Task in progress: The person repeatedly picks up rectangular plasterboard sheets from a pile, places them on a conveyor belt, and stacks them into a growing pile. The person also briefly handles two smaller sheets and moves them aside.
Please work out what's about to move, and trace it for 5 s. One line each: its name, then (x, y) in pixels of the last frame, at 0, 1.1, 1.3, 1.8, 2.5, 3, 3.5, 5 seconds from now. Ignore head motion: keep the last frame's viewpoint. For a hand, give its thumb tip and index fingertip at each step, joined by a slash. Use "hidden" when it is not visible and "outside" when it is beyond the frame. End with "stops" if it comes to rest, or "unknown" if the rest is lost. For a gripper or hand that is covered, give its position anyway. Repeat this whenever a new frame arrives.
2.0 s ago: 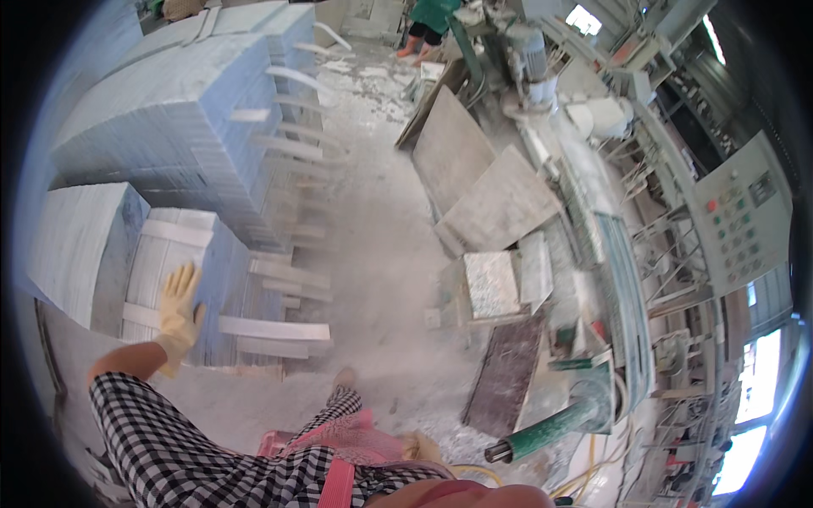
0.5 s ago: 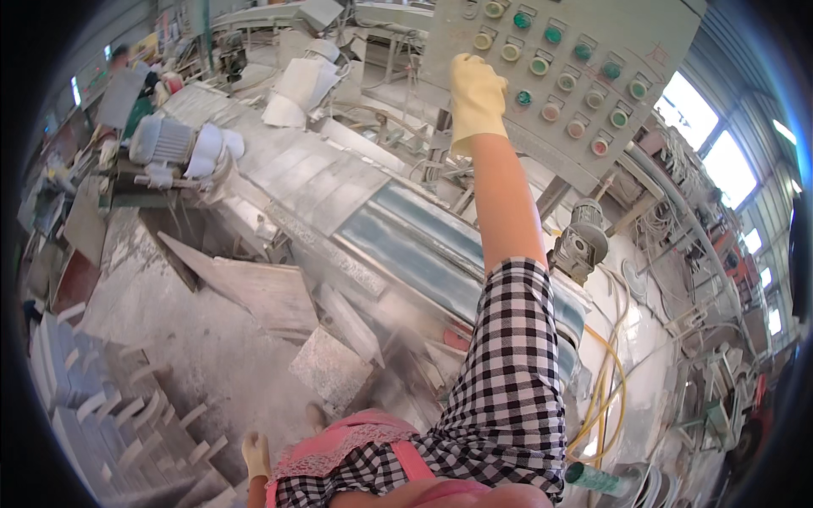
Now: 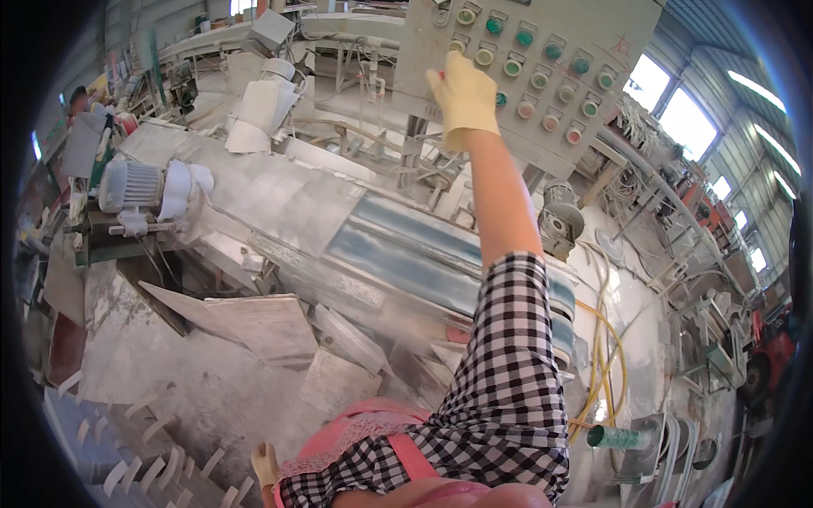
left hand: (266, 446)/(265, 445) (272, 422)/(273, 425) (270, 422)/(270, 423) (280, 418)/(278, 418) (287, 405)/(284, 404) (291, 407)/(287, 406) (299, 402)/(293, 399) (180, 285)/(181, 265)
right hand: (439, 73)/(450, 71) (486, 59)/(493, 63) (518, 60)/(526, 71) (507, 66)/(521, 75) (591, 86)/(604, 88) (446, 285)/(452, 266) (433, 306)/(450, 289) (439, 313)/(451, 295)

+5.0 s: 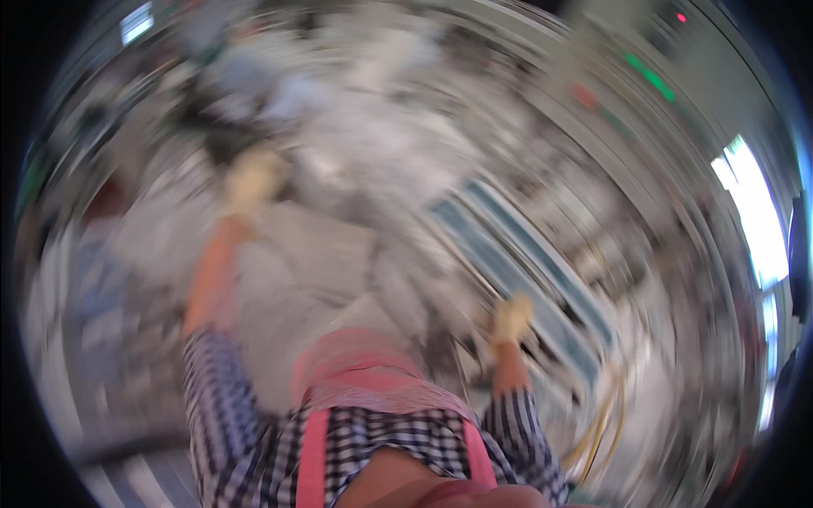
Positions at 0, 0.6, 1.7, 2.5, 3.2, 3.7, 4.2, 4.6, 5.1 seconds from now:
left hand: (265, 182)/(273, 164) (288, 341)/(287, 342) (299, 341)/(297, 341) (308, 339)/(306, 341) (311, 347)/(310, 345) stops
right hand: (495, 308)/(511, 296) (512, 293)/(527, 287) (516, 288)/(530, 286) (503, 303)/(523, 282) (501, 322)/(515, 284) (502, 312)/(518, 282) (503, 296)/(523, 275) (505, 290)/(526, 277) (509, 286)/(528, 281)

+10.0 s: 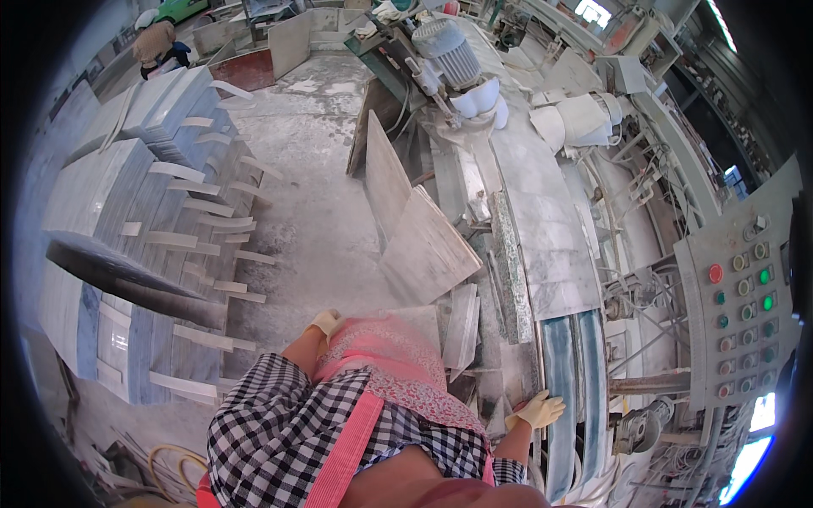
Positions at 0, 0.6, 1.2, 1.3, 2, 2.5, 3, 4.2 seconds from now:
left hand: (344, 321)/(341, 321) (343, 320)/(341, 322) (342, 318)/(339, 317) (343, 318)/(340, 317) (334, 308)/(331, 309) (331, 312)/(326, 313) (334, 308)/(330, 311) (349, 296)/(346, 294)

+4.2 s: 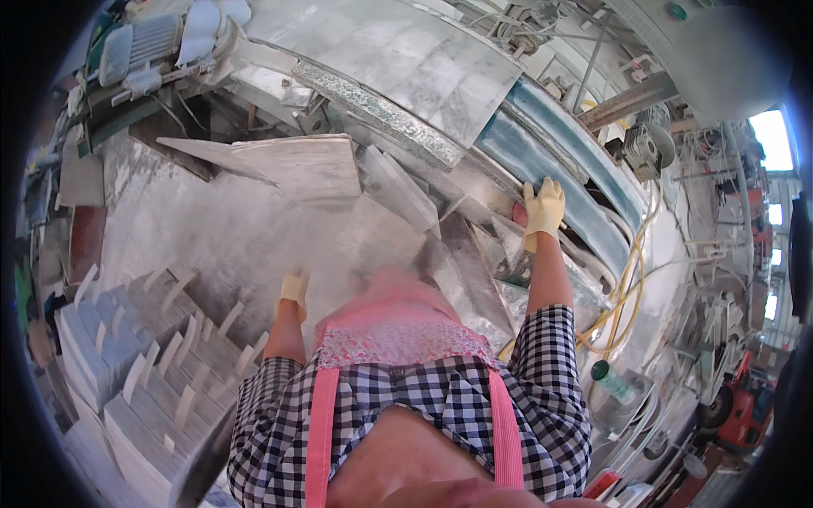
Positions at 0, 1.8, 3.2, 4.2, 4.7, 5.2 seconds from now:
grey marble tile (base of a bundle): (485, 102) (516, 98) (523, 100) (509, 79) (509, 83) (510, 74)
grey marble tile: (457, 86) (457, 86) (462, 67) hidden hidden hidden
left hand: (306, 267)/(304, 267) (290, 256)/(291, 255) (476, 54)/(469, 52) (444, 76)/(438, 45) (446, 39)/(440, 38) (460, 59)/(455, 46)
right hand: (527, 183)/(546, 178) (518, 101)/(523, 84) (519, 109)/(525, 91) (503, 102)/(517, 84) (501, 96)/(514, 84) (502, 94)/(517, 84)

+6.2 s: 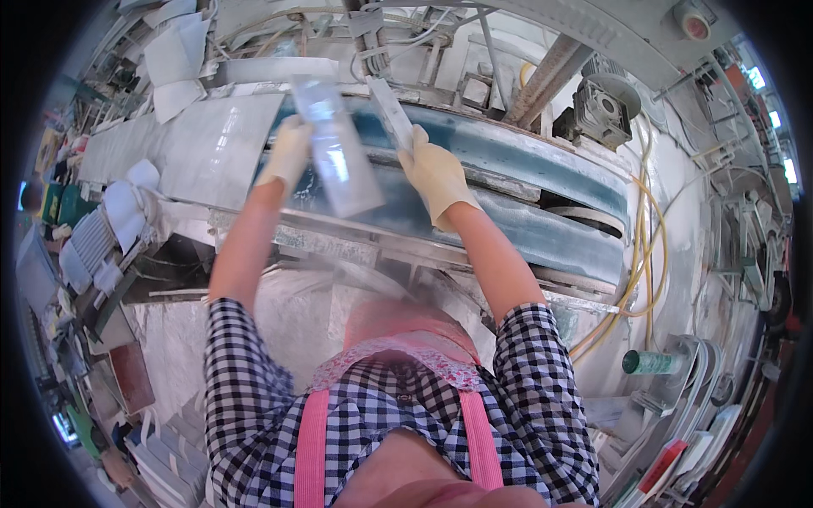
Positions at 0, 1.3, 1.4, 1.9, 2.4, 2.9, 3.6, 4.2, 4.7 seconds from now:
grey marble tile (base of a bundle): (396, 127) (406, 140) (405, 140) (408, 135) (406, 132) (410, 127) (412, 123) (383, 179) (418, 179)
grey marble tile: (249, 146) (258, 135) (252, 133) (260, 139) (245, 130) (384, 150) hidden hidden hidden
left hand: (311, 126)/(320, 122) (269, 139)/(259, 134) (268, 127)/(262, 126) (276, 147)/(254, 127) (258, 129)/(254, 128) (373, 133)/(378, 132) (317, 215)/(328, 202) (340, 203)/(317, 171) (347, 176)/(348, 138)
right hand: (404, 151)/(421, 135) (413, 164)/(439, 132) (408, 162)/(436, 132) (413, 159)/(438, 127) (414, 154)/(439, 124) (412, 142)/(436, 119) (409, 128)/(433, 118) (428, 197)/(425, 158) (484, 209)/(514, 166)

